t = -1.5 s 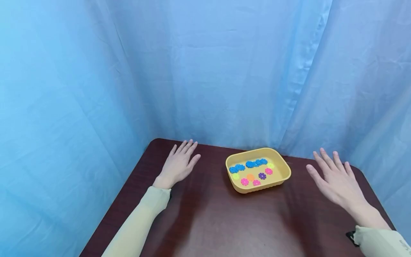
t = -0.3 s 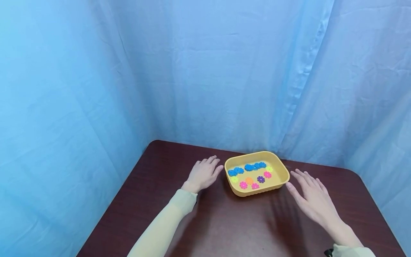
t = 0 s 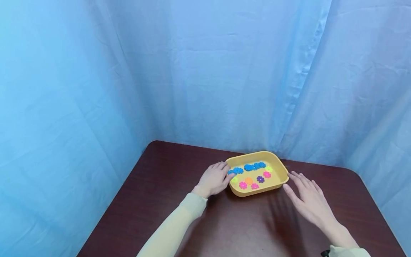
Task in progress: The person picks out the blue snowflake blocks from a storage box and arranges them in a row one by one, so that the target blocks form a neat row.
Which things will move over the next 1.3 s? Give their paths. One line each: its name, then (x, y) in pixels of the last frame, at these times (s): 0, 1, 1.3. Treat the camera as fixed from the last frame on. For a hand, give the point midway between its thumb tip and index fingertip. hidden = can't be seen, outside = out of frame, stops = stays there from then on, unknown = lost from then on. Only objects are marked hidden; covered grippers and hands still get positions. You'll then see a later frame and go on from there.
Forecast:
left hand: (235, 171) (240, 189) (240, 190)

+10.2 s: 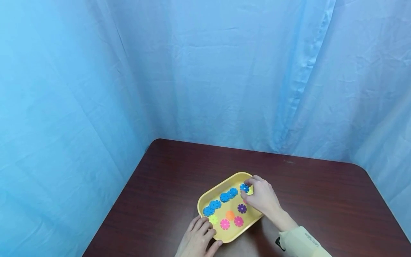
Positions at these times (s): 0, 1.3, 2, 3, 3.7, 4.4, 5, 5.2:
blue snowflake block: (245, 188) (279, 198) (276, 208) (274, 211) stops
right hand: (246, 188) (279, 196) (276, 206) (275, 209) (280, 198) (273, 186) (263, 182) (261, 181)

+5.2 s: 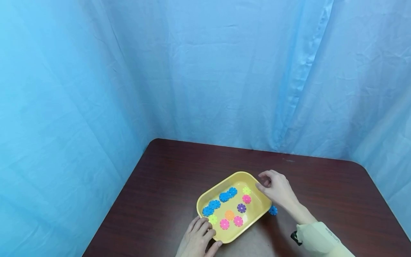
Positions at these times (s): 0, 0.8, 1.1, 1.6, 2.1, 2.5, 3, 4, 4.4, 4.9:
right hand: (260, 180) (248, 181) (245, 182) (239, 185) (237, 187) (235, 189) (234, 189) (234, 190) (236, 189) (239, 186)

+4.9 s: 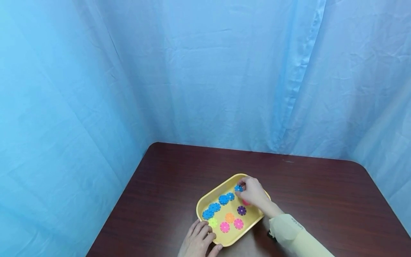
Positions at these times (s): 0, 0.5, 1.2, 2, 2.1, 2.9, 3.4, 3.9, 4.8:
blue snowflake block: (239, 188) (241, 187) (247, 185) (258, 188) (259, 189) (271, 194) (282, 198) (283, 204) (283, 211)
right hand: (239, 188) (241, 186) (247, 184) (258, 187) (259, 188) (270, 193) (281, 198) (282, 203) (282, 209)

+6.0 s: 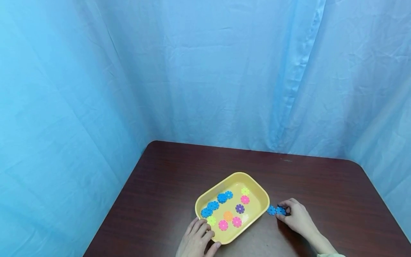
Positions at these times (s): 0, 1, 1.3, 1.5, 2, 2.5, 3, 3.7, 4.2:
right hand: (280, 210) (280, 201) (276, 194) (274, 190) (265, 182) (256, 180) (246, 180) (234, 186) (229, 191)

